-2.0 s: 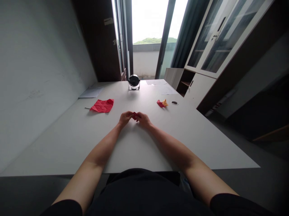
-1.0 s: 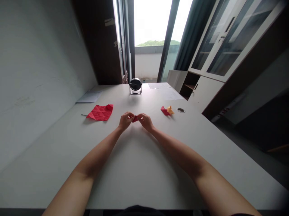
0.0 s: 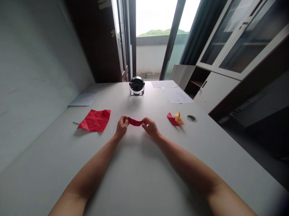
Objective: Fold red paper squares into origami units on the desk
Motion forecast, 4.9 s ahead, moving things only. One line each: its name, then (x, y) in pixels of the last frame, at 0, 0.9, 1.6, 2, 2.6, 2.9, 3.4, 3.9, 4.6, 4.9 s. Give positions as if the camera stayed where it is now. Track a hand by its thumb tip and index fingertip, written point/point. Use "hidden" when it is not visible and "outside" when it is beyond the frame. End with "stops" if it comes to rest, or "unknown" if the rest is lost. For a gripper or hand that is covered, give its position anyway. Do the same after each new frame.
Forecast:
folded red origami unit: (135, 122) (135, 122) (136, 127) (136, 128) (134, 126) (134, 126) (142, 123) (173, 120) (168, 122) (168, 122)
creased red paper square: (95, 121) (95, 121) (95, 121) (95, 121) (95, 121) (95, 121) (95, 121) (95, 121) (95, 120) (111, 117)
left hand: (128, 119)/(128, 119) (129, 120)/(129, 120) (136, 127)/(135, 127) (135, 127)/(136, 128) (134, 127)/(135, 127) (134, 127)/(135, 127) (128, 122)/(130, 126) (131, 126)/(132, 128) (105, 130)/(103, 124) (116, 130)/(117, 128)
right hand: (143, 124)/(142, 124) (141, 124)/(140, 123) (138, 128)/(138, 129) (138, 128)/(137, 129) (138, 128)/(139, 130) (138, 129)/(139, 130) (145, 128)/(147, 131) (176, 125)/(179, 126) (159, 133)/(161, 136) (149, 128)/(151, 131)

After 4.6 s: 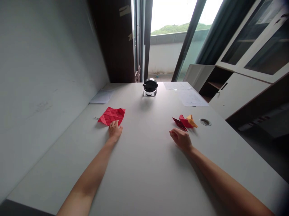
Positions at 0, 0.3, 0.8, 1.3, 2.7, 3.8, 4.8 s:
creased red paper square: (112, 116) (126, 115) (144, 123) (146, 127) (147, 129) (145, 127) (146, 129)
left hand: (121, 126)/(120, 121) (131, 127)/(132, 125) (140, 133)/(140, 122) (142, 136)/(143, 122) (137, 127)/(139, 123) (134, 122)/(134, 119) (136, 124)/(136, 124)
right hand: (171, 133)/(173, 136) (162, 127)/(163, 130) (160, 125)/(158, 122) (155, 132)/(153, 123) (159, 128)/(158, 122) (156, 128)/(152, 126) (158, 128)/(156, 125)

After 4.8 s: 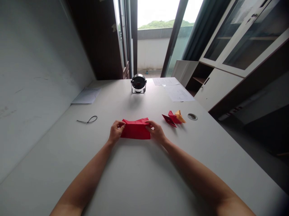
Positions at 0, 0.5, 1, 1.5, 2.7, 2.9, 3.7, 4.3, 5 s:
creased red paper square: (136, 129) (137, 130) (139, 130) (134, 128) (136, 125) (136, 125) (136, 124) (138, 124) (141, 132)
left hand: (125, 125)/(125, 125) (126, 125)/(124, 129) (132, 131)/(133, 127) (129, 127)/(130, 122) (131, 130)/(130, 122) (131, 130)/(130, 122) (130, 129)/(130, 117) (130, 129)/(133, 127) (129, 131)/(134, 128)
right hand: (148, 127)/(146, 124) (151, 123)/(150, 124) (149, 125)/(148, 121) (140, 133)/(139, 124) (142, 126)/(142, 120) (138, 133)/(135, 125) (139, 130)/(136, 124) (145, 124)/(145, 118) (145, 125)/(143, 121)

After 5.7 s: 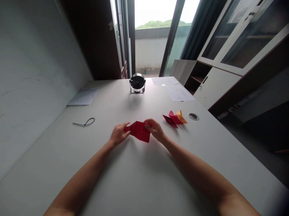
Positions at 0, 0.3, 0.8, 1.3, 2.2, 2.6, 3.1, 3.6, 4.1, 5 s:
creased red paper square: (139, 131) (140, 134) (139, 136) (132, 130) (136, 131) (134, 130) stops
left hand: (129, 131)/(131, 123) (131, 133)/(134, 131) (132, 133)/(134, 131) (130, 127)/(129, 120) (132, 133)/(133, 126) (130, 133)/(132, 125) (129, 130)/(131, 125) (130, 134)/(133, 126) (130, 134)/(133, 127) (130, 131)/(133, 131)
right hand: (145, 126)/(145, 124) (145, 126)/(143, 126) (143, 127)/(141, 125) (140, 133)/(138, 134) (144, 128)/(141, 126) (138, 137)/(136, 126) (139, 135)/(138, 124) (139, 133)/(137, 128) stops

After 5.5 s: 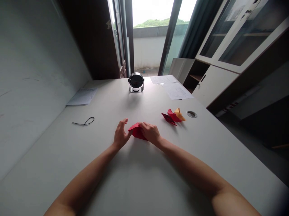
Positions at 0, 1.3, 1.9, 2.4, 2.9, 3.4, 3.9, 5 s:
left hand: (133, 129)/(129, 120) (130, 133)/(134, 127) (130, 131)/(130, 133) (131, 132)/(134, 129) (132, 132)/(137, 127) (131, 132)/(134, 126) (131, 132)/(134, 126) (132, 130)/(133, 131)

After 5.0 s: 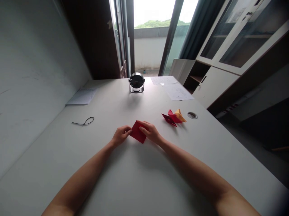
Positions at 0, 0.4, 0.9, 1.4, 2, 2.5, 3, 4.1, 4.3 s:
left hand: (132, 130)/(132, 132) (129, 127)/(129, 127) (131, 133)/(134, 129) (132, 132)/(133, 131) (132, 131)/(133, 127) (133, 133)/(135, 127) (133, 132)/(134, 132) (135, 134)/(134, 138) (133, 131)/(134, 135)
right hand: (141, 128)/(137, 122) (141, 128)/(138, 127) (139, 132)/(137, 132) (141, 128)/(140, 127) (141, 129)/(136, 127) (138, 132)/(135, 132) (137, 133)/(138, 135) (144, 124)/(146, 133) (147, 122)/(144, 132)

